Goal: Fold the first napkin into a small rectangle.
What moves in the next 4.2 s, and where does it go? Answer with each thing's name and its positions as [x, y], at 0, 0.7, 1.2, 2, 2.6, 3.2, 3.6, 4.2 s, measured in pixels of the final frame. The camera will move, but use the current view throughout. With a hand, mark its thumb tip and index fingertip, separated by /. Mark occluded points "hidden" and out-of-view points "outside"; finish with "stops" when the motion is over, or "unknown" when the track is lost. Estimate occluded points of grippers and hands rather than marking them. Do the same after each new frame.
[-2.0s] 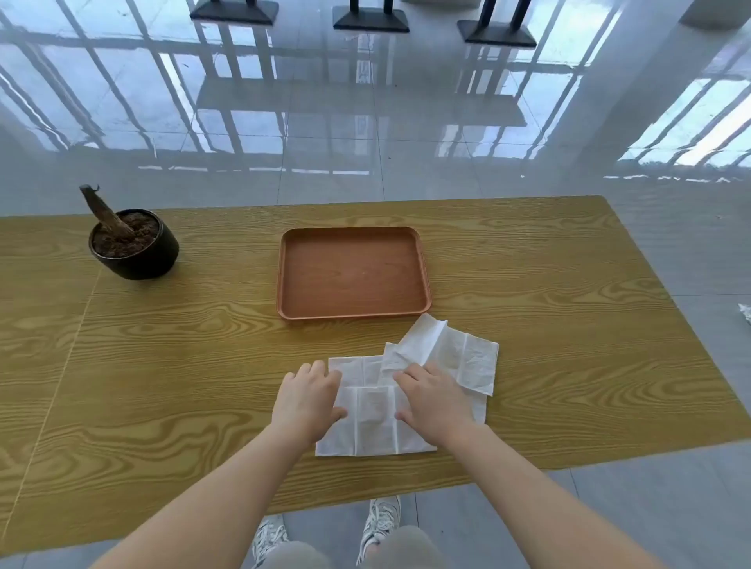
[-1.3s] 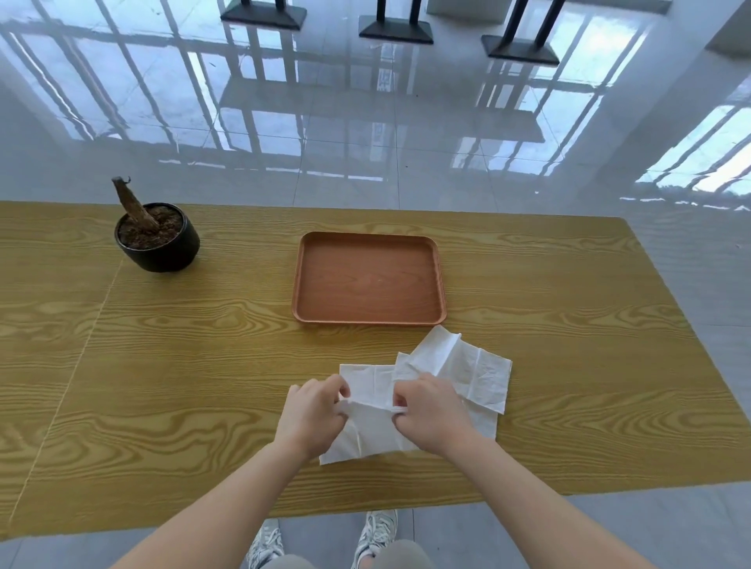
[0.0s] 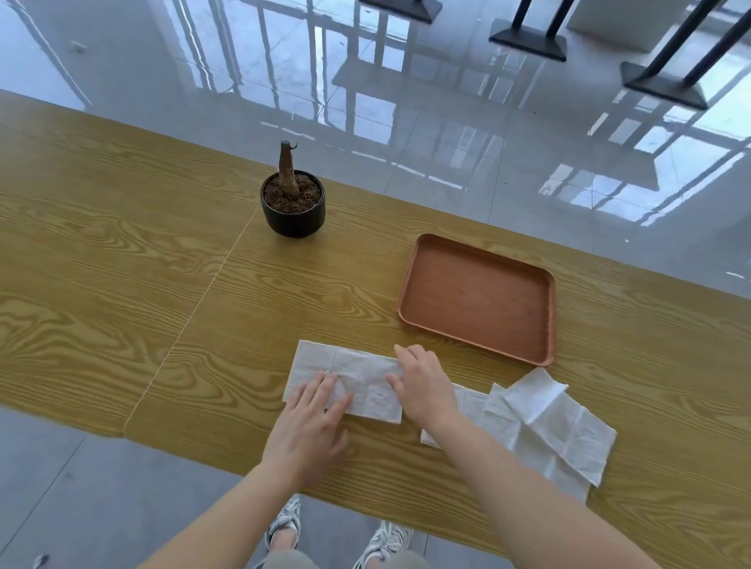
left hand: [342, 432]/[345, 391] [373, 454]/[358, 409] [339, 410]/[330, 391] [310, 378]/[287, 361] [310, 378]/[308, 372] [313, 385]/[318, 377] [317, 420]/[327, 409] [338, 435]/[332, 429]
right hand: [389, 374]/[397, 348] [405, 385]/[395, 362] [374, 373]/[373, 358] [360, 348]/[355, 337] [343, 351]/[346, 332] [363, 342]/[351, 344] [368, 370]/[367, 365] [368, 365]/[360, 353]

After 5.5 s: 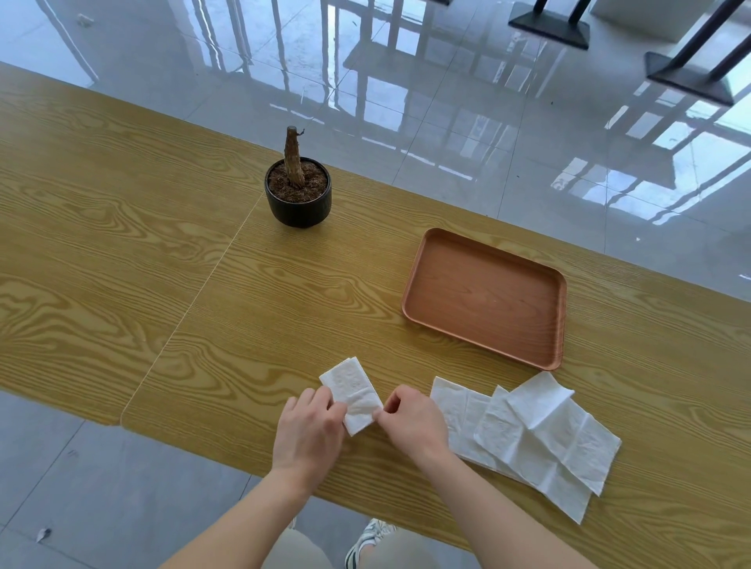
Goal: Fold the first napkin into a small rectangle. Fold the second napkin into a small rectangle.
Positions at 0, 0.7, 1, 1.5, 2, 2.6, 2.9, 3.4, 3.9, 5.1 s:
white paper napkin: [352, 394] [361, 360] [361, 344] [362, 329] [363, 317] stops
white paper napkin: [564, 429] [564, 429] [564, 429] [564, 429] [564, 429] [564, 429] [564, 429] [577, 425] [591, 421] [388, 427]
left hand: [334, 435]/[333, 432] [328, 391]/[330, 391] [348, 368]/[333, 370] [350, 353]/[344, 343] [343, 341]/[344, 332] [405, 379]/[413, 361] [493, 427]/[496, 402] [520, 425]/[525, 419] [557, 406]/[548, 411] [348, 425]/[356, 399]
right hand: [378, 406]/[387, 412] [365, 374]/[370, 358] [373, 346]/[376, 333] [368, 350]/[378, 332] [368, 337]/[378, 317] [474, 400]/[480, 382] [560, 480]/[569, 450] [581, 470]/[580, 467] [603, 454]/[600, 453] [435, 411]/[430, 413]

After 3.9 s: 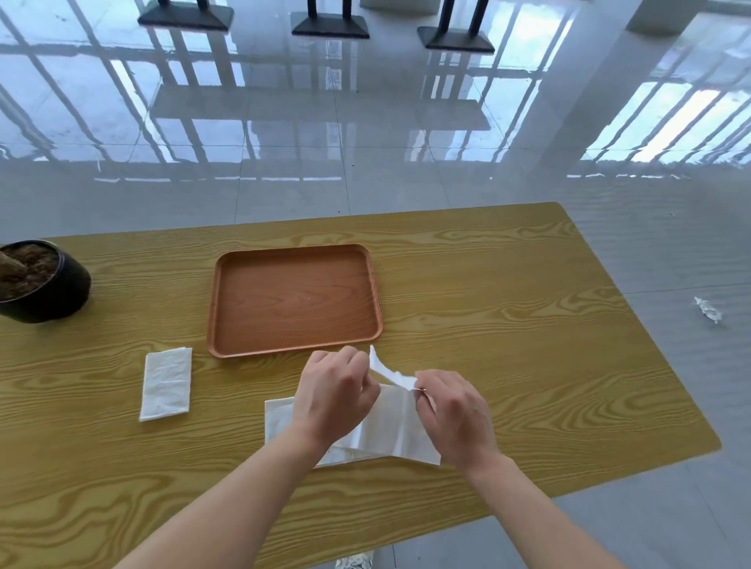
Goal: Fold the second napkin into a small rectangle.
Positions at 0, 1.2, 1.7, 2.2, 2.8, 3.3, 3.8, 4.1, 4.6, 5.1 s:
white paper napkin: [394, 375] [220, 484] [229, 475] [227, 478] [214, 481] [211, 481] [214, 475] [216, 475] [222, 476] [227, 474]
left hand: [362, 377]/[356, 387] [175, 509]/[176, 475] [205, 521]/[210, 478] [227, 516]/[216, 489] [231, 565]/[230, 548] [199, 524]/[196, 548] [208, 539]/[204, 511] [207, 553]/[211, 530] [183, 473]/[163, 457] [194, 465]/[174, 450]
right hand: [426, 396]/[422, 396] [262, 442]/[263, 445] [340, 456]/[331, 423] [282, 461]/[276, 445] [287, 496]/[270, 471] [259, 479]/[255, 489] [259, 475]/[244, 458] [252, 478]/[248, 474] [238, 431]/[237, 415] [233, 415]/[232, 421]

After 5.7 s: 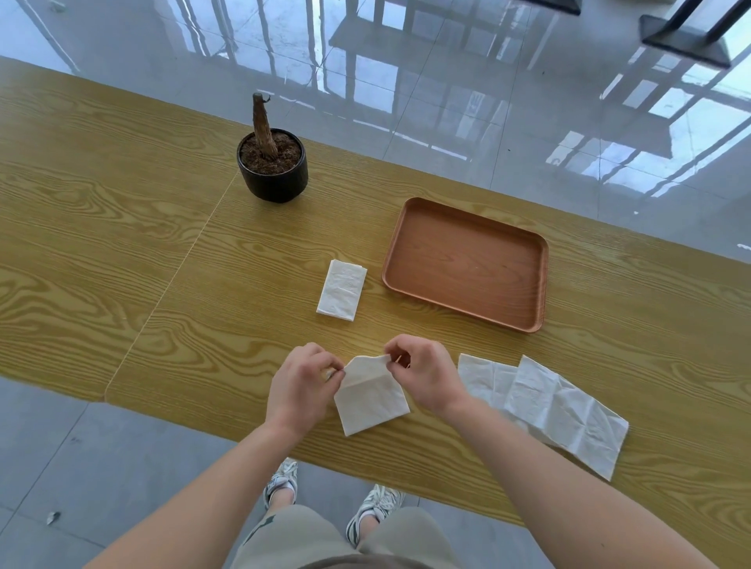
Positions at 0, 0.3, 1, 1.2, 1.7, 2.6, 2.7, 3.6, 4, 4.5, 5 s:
white paper napkin: [371, 394] [376, 402] [379, 400] [380, 402] [380, 403] [378, 395] [380, 389] [373, 379] [354, 344] [341, 293] [341, 285]
left hand: [341, 375]/[340, 375] [344, 394]/[344, 397] [357, 441]/[360, 412] [357, 430]/[360, 407] [372, 440]/[371, 404] [364, 421]/[346, 409] [364, 412]/[347, 416] [354, 404]/[357, 401] [337, 363]/[338, 360] [322, 310]/[326, 306] [320, 294]/[324, 291]
right hand: [393, 364]/[385, 358] [410, 375]/[401, 378] [393, 385]/[391, 379] [389, 388]/[391, 384] [408, 393]/[409, 398] [404, 416]/[402, 418] [402, 411]/[402, 414] [387, 398]/[390, 404] [366, 362]/[371, 368] [351, 314]/[355, 320] [350, 302]/[353, 308]

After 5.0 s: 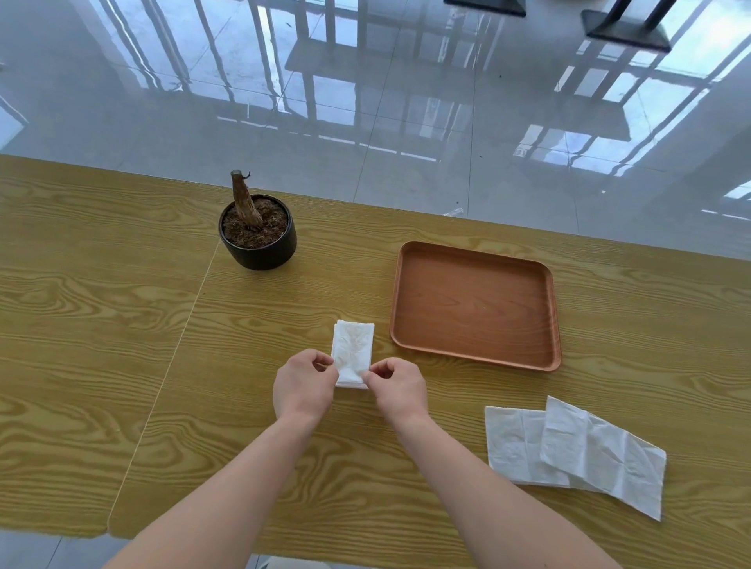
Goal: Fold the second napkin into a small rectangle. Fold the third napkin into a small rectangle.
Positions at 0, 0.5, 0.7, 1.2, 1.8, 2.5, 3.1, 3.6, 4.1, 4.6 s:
white paper napkin: [603, 455] [603, 455] [603, 455] [603, 455] [603, 455] [603, 455] [610, 449] [617, 449] [627, 462] [465, 458]
left hand: [330, 368]/[334, 365] [331, 370]/[331, 367] [334, 369]/[328, 362] [334, 374]/[326, 359] [413, 407]/[413, 380] [581, 471]/[575, 441] [568, 469]/[575, 472] [606, 473]/[599, 444] [591, 437]/[609, 428] [438, 422]/[433, 415]
right hand: [363, 371]/[367, 377] [364, 375]/[369, 376] [368, 371]/[369, 371] [385, 375]/[383, 377] [460, 409]/[457, 412] [624, 510]/[633, 476] [625, 492]/[629, 482] [649, 489]/[643, 486] [667, 456]/[657, 458] [504, 460]/[500, 446]

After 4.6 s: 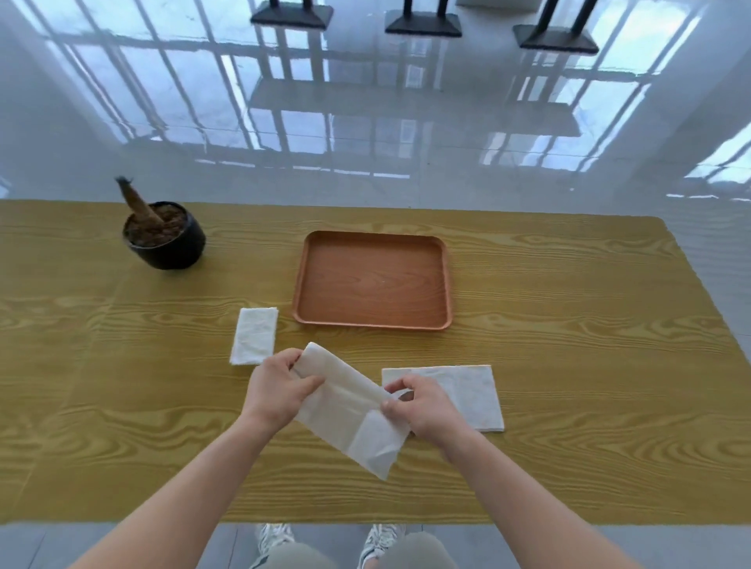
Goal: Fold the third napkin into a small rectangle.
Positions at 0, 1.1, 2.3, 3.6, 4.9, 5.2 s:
white paper napkin: [350, 409] [306, 412] [303, 416] [301, 414] [311, 419] [311, 422]
left hand: [321, 378]/[315, 372] [317, 482]/[318, 450] [281, 441]/[285, 456] [303, 475]/[288, 432] [275, 391]/[270, 389] [280, 396]/[270, 371]
right hand: [385, 406]/[384, 396] [351, 419]/[347, 420] [335, 417]/[340, 426] [321, 457]/[323, 407] [318, 376]/[308, 359] [324, 383]/[317, 383]

